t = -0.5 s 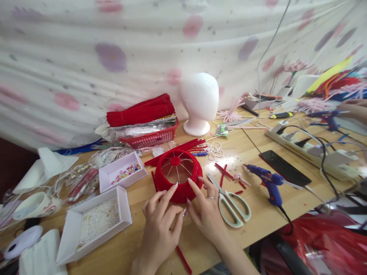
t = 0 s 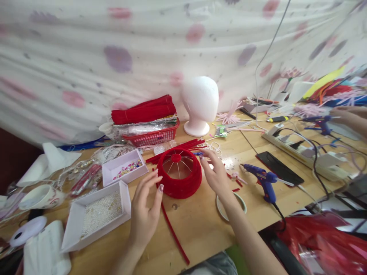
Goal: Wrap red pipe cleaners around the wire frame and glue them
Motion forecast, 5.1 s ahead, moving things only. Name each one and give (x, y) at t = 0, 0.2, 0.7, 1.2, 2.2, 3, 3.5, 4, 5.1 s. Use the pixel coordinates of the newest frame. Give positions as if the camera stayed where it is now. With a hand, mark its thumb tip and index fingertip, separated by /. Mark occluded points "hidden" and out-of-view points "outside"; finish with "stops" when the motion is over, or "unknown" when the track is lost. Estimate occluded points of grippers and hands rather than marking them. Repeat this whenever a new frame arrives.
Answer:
red pipe-cleaner-wrapped wire frame: (179, 173) (179, 174) (179, 174) (180, 178) (181, 182) (180, 180) stops
left hand: (160, 187)/(163, 178) (161, 177)/(159, 163) (166, 170)/(166, 156) (160, 169)/(164, 158) (170, 191)/(162, 172) (177, 196)/(164, 179) (185, 191)/(187, 192) (185, 191)/(187, 193) (184, 192)/(190, 190)
right hand: (201, 159)/(196, 153) (190, 153)/(188, 151) (187, 153)/(187, 149) (191, 155)/(190, 152) (194, 192)/(197, 171) (195, 190)/(197, 171) (199, 189)/(196, 173) (199, 190)/(195, 173) (199, 190)/(193, 175)

